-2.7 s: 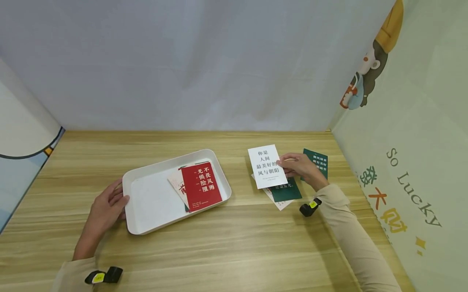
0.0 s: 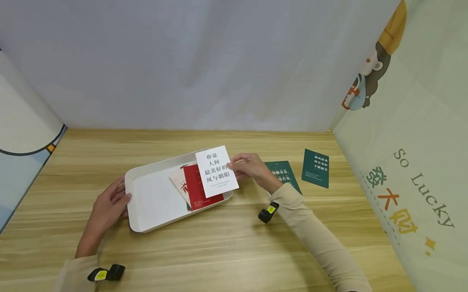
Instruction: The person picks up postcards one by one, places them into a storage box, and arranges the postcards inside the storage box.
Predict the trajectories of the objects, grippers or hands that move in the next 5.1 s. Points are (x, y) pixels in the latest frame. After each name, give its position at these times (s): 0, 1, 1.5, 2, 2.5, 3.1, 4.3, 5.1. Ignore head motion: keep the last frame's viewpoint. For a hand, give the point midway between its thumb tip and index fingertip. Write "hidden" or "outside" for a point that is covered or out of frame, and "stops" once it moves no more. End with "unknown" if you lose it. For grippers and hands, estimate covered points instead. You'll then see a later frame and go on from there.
white postcard with dark text: (217, 171) (207, 178) (205, 180) (204, 183) stops
right hand: (226, 165) (215, 169) (215, 169) (221, 163) (229, 162) (250, 159) (281, 171) (280, 172)

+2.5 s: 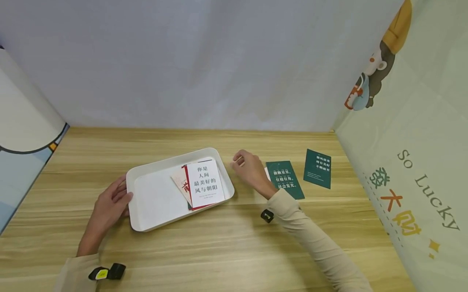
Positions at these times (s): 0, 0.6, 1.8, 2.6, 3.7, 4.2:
right hand: (230, 161) (251, 159) (283, 172) (282, 172) (285, 170) (284, 167)

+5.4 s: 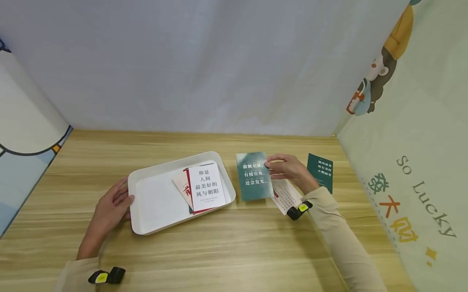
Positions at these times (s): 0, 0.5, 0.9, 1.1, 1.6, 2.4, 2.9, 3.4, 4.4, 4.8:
green postcard with large centered text: (254, 176) (237, 175) (225, 174) (221, 177) (212, 179) (210, 184) (203, 186) stops
right hand: (260, 163) (245, 162) (234, 161) (230, 162) (221, 164) (219, 163) (222, 162) (237, 161) (285, 159) (303, 163)

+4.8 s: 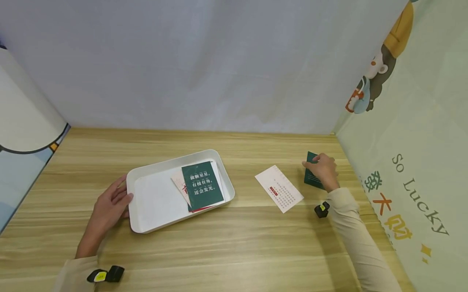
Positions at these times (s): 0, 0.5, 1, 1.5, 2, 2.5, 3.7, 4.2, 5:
green postcard with small corner text: (312, 173) (318, 170) (318, 171) (317, 172) (315, 172) (313, 172) (286, 159) (265, 162) (237, 166)
right hand: (302, 161) (315, 166) (316, 169) (316, 170) (318, 172) (316, 170) (292, 157) (272, 158) (246, 160)

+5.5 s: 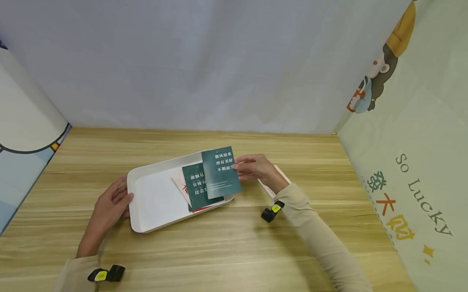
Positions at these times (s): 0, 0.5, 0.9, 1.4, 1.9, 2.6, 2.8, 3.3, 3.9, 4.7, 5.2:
green postcard with small corner text: (222, 172) (212, 176) (196, 155) (193, 158) (188, 162) stops
pale pink postcard with red text: (278, 178) (278, 178) (278, 178) (278, 178) (278, 178) (278, 178) (278, 178) (278, 178) (265, 173) (263, 175) (261, 176)
left hand: (134, 182) (134, 181) (133, 172) unknown
right hand: (231, 164) (222, 166) (216, 162) (212, 163) (216, 161) (235, 159) (244, 158) (261, 160) (269, 166) stops

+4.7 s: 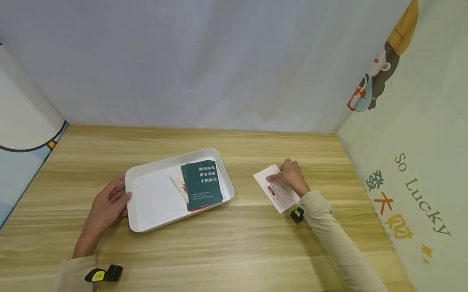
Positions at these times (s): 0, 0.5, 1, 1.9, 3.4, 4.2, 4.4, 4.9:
pale pink postcard with red text: (277, 188) (276, 189) (273, 189) (261, 174) (211, 174) (207, 180) (207, 180) (206, 185)
right hand: (269, 174) (271, 172) (271, 170) (264, 155) (219, 156) (216, 159) (216, 159) (220, 159)

